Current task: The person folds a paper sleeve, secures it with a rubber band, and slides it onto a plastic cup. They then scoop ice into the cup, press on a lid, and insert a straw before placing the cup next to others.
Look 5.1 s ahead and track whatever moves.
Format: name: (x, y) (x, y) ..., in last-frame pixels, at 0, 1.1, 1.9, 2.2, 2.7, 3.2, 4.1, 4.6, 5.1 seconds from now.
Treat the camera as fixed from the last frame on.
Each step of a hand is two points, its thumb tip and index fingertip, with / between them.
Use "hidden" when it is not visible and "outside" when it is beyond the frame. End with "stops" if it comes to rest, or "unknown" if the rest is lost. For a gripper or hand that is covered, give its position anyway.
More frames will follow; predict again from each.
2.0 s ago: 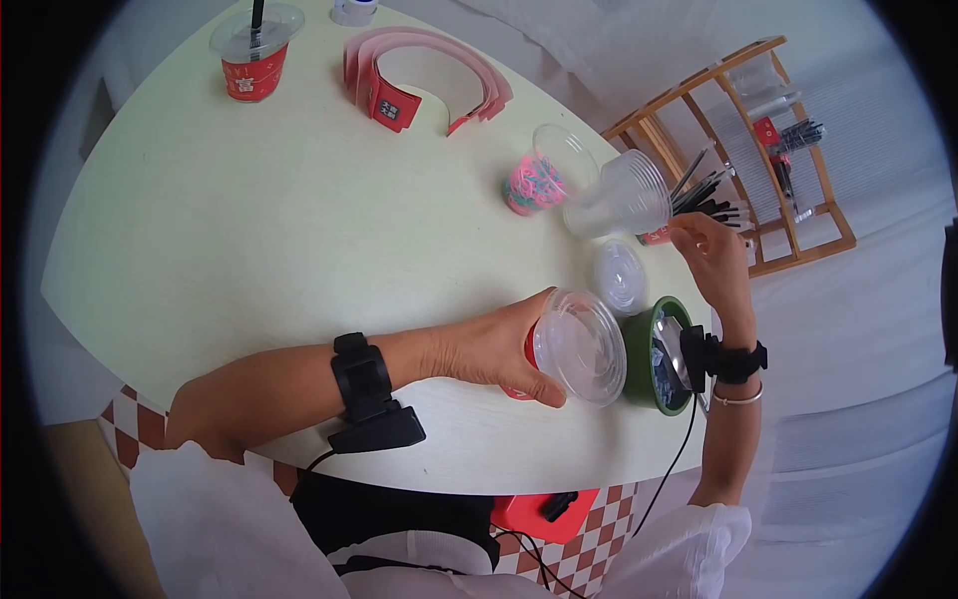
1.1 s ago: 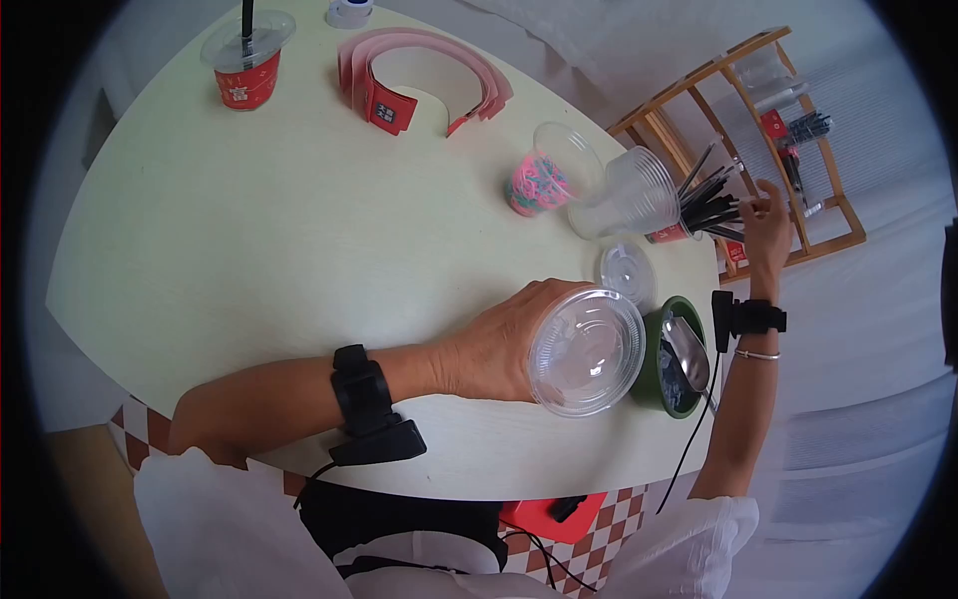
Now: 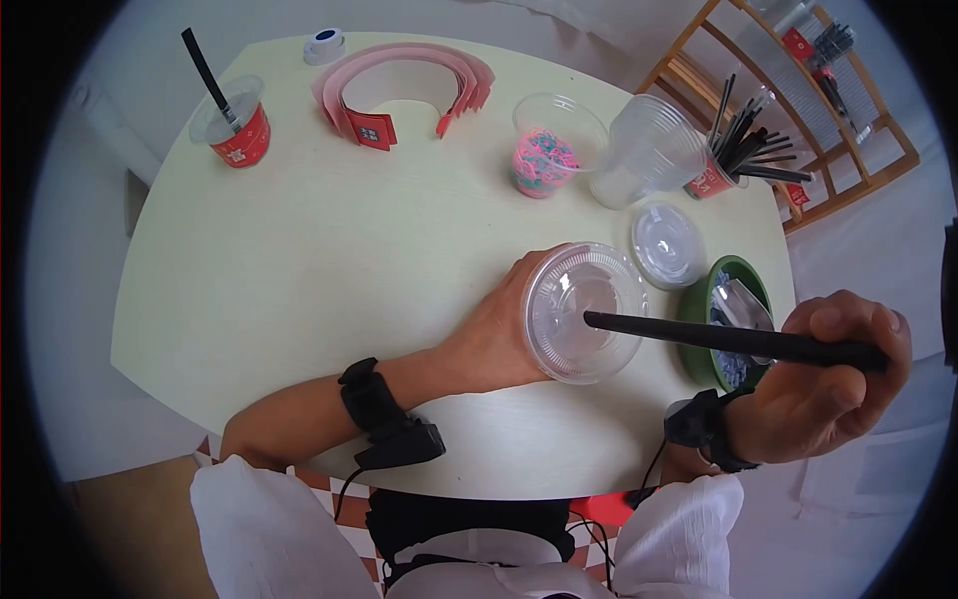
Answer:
lidded plastic cup with red sleeve: (582, 313) (406, 212) (193, 200) (189, 192) stops
black straw: (733, 340) (382, 141) (150, 160) stops
red printed paper sleeve: hidden hidden hidden hidden hidden hidden (382, 126) (390, 116) (576, 125)
left hand: (578, 373)/(579, 252) (417, 271)/(353, 164) (204, 199)/(170, 186) (194, 237)/(166, 239) (285, 178)/(268, 143) (282, 205)/(271, 186) (356, 117)/(359, 99) (382, 90)/(372, 91) outside
right hand: (844, 410)/(881, 299) (764, 564)/(736, 573) (759, 560)/(728, 564) (715, 565)/(687, 568) (745, 565)/(722, 573) (756, 569)/(725, 579) (751, 574)/(713, 586) (748, 551)/(721, 563) (739, 561)/(724, 564)

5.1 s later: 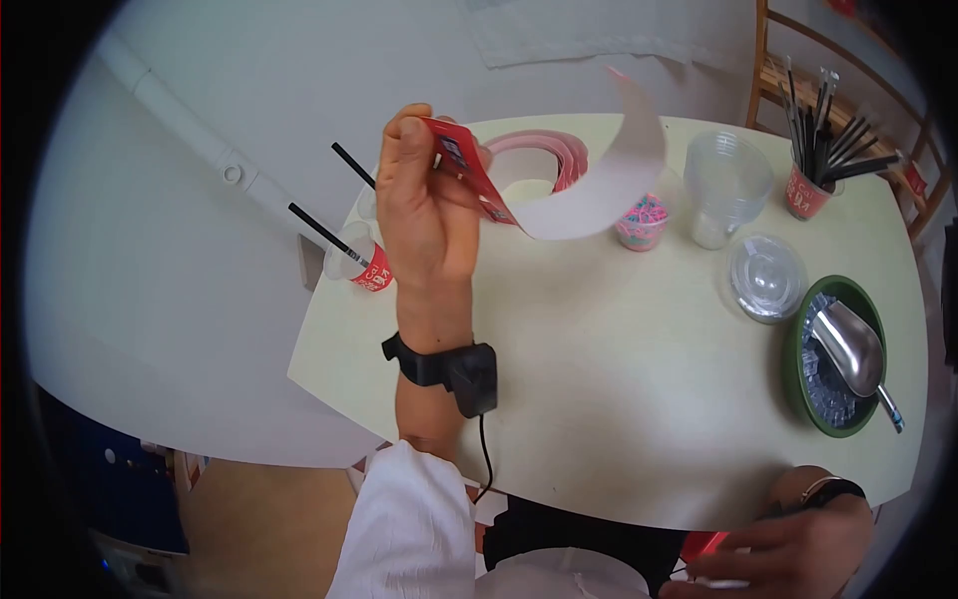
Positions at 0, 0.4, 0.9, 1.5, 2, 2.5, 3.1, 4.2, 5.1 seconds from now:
red printed paper sleeve: (561, 210) (664, 289) (690, 263) (680, 243) (671, 265) (669, 254) (665, 259) (667, 281) (658, 282)
left hand: (399, 122)/(420, 109) (474, 126)/(523, 103) (614, 166)/(639, 153) (666, 323)/(649, 119) (660, 367)/(656, 116) (647, 360)/(621, 116) (637, 332)/(668, 151) (639, 336)/(716, 187) (636, 329)/(684, 202)
right hand: outside/(694, 595) (758, 428)/(834, 198) (754, 289)/(809, 168) (714, 333)/(742, 201) (693, 343)/(697, 237) (709, 335)/(714, 224) (713, 330)/(705, 241) (696, 345)/(680, 269) (685, 355)/(696, 234)

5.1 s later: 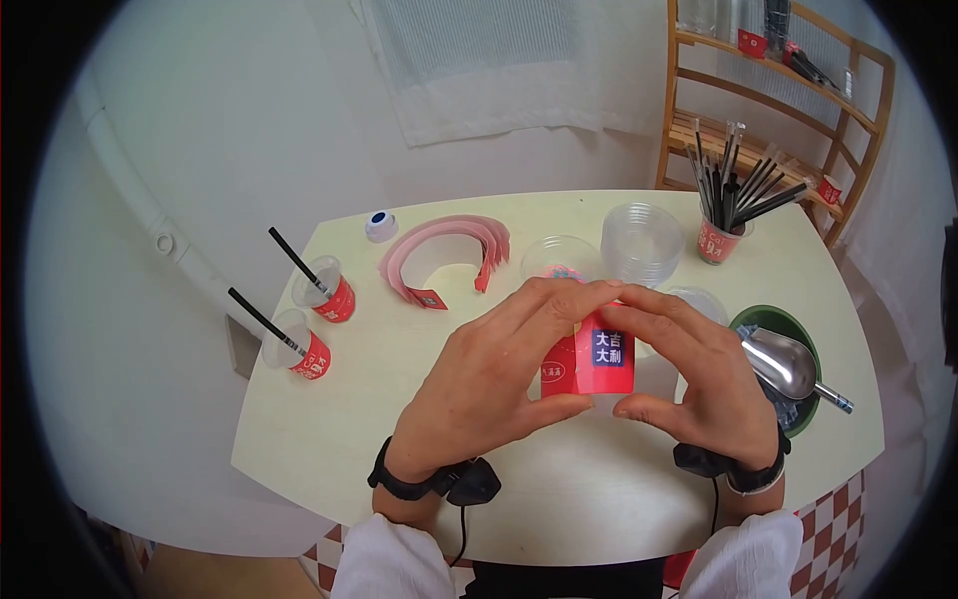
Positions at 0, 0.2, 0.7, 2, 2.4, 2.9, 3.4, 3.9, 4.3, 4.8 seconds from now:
red printed paper sleeve: (588, 353) (586, 292) (608, 315) (603, 363) (607, 357) (587, 294) (399, 234) (289, 232) (393, 223) (536, 234)
pink rubber band: hidden hidden hidden hidden hidden hidden hidden hidden (524, 297) (554, 297)
left hand: (574, 395)/(605, 285) (565, 340)/(524, 223) (582, 386)/(575, 270) (613, 428)/(623, 278) (627, 430)/(635, 282) (564, 321)/(547, 315) (311, 287)/(331, 276) (257, 308)/(247, 265) (380, 275)/(386, 243) (541, 294)/(537, 266)
right hand: (621, 409)/(617, 310) (657, 360)/(690, 251) (668, 357)/(694, 240) (623, 413)/(602, 336) (628, 396)/(610, 317) (623, 368)/(598, 323) (574, 269)/(571, 268) (573, 268)/(571, 268) (543, 285)/(547, 288) (566, 310)/(574, 306)

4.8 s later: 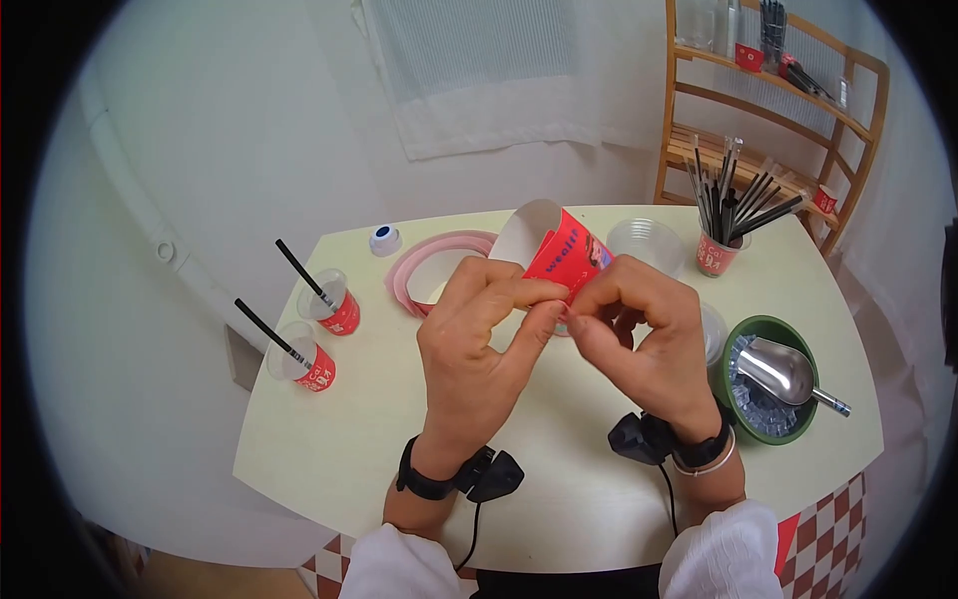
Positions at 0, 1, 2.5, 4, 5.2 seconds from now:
red printed paper sleeve: (551, 252) (608, 226) (614, 250) (586, 260) (577, 256)
pink rubber band: (567, 311) (650, 252) (605, 228) (583, 268) (568, 252)
left hand: (554, 309)/(552, 283) (597, 277)/(582, 231) (558, 289)/(550, 231) (542, 255)/(511, 186) (527, 292)/(514, 186)
right hand: (579, 324)/(587, 320) (598, 334)/(651, 188) (600, 313)/(636, 186) (584, 337)/(616, 233) (595, 311)/(609, 217)

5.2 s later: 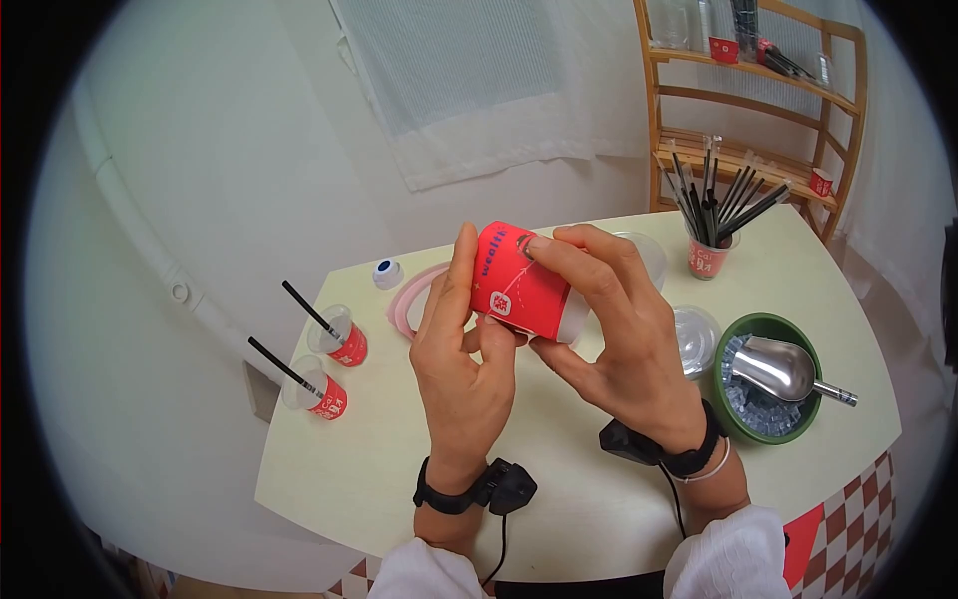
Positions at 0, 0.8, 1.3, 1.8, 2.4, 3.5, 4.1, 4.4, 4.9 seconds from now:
red printed paper sleeve: (525, 283) (504, 299) (487, 297) (501, 286) (503, 289) (521, 298) (536, 306) (584, 301) (470, 323)
pink rubber band: (516, 280) (510, 290) (506, 273) (492, 296) (495, 289) (506, 290) (553, 303) (576, 309) (466, 331)
left hand: (488, 319)/(463, 226) (485, 303)/(448, 235) (495, 320)/(451, 250) (474, 313)/(471, 296) (488, 335)/(469, 290) (451, 391)/(445, 233) (453, 316)/(496, 245) (452, 381)/(501, 265) (409, 391)/(407, 246)
right hand: (553, 331)/(540, 247) (537, 334)/(531, 264) (520, 335)/(513, 287) (513, 347)/(502, 313) (524, 337)/(488, 321) (532, 360)/(528, 339) (560, 368)/(581, 314) (604, 381)/(693, 244) (626, 292)/(630, 263)

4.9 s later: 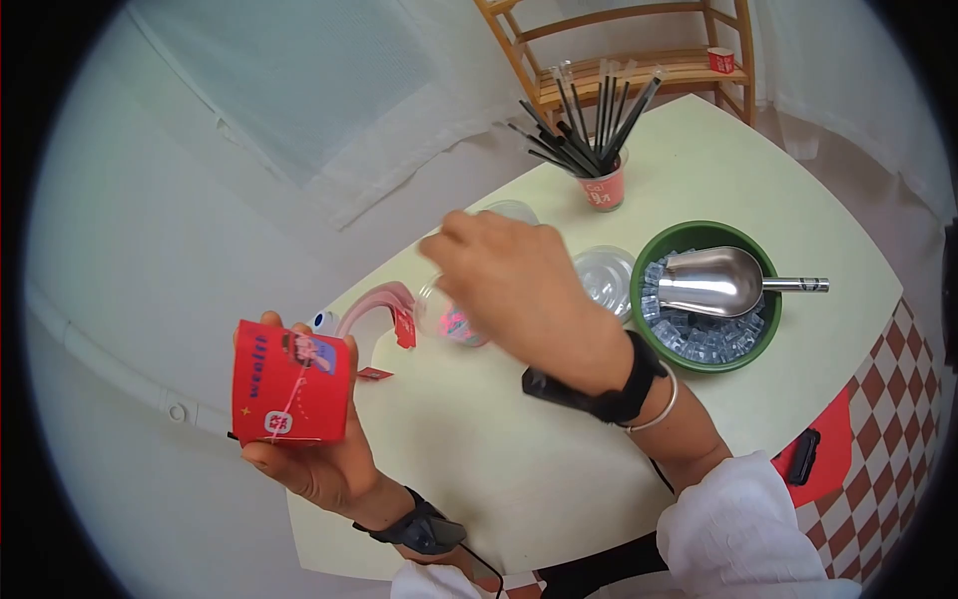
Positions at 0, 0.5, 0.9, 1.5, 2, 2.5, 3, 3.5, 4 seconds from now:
red printed paper sleeve: (292, 383) (306, 387) (329, 383) (329, 365) (332, 350) (344, 354) (329, 354) (319, 397) (333, 359)
pink rubber band: (292, 391) (344, 410) (374, 418) hidden hidden (349, 386) (320, 348) (315, 393) (327, 359)
clear plastic cup: hidden (493, 246) (494, 246) (429, 186) (324, 269) (300, 314) (330, 336) (315, 379) (346, 349)
left hand: (242, 455)/(239, 339) (248, 458)/(251, 342) (273, 456)/(274, 351) (289, 432)/(295, 315) (288, 391)/(303, 306) (265, 381)/(306, 307) (249, 417)/(291, 304) (248, 443)/(282, 352) (318, 410)/(280, 314)
right hand: (455, 286)/(440, 258) (506, 265)/(503, 263) (507, 259)/(504, 257) (451, 201)/(455, 198) (421, 267)/(412, 251) (371, 348)/(369, 304) (353, 400)/(338, 215) (326, 386)/(311, 268) (377, 255)/(361, 243)

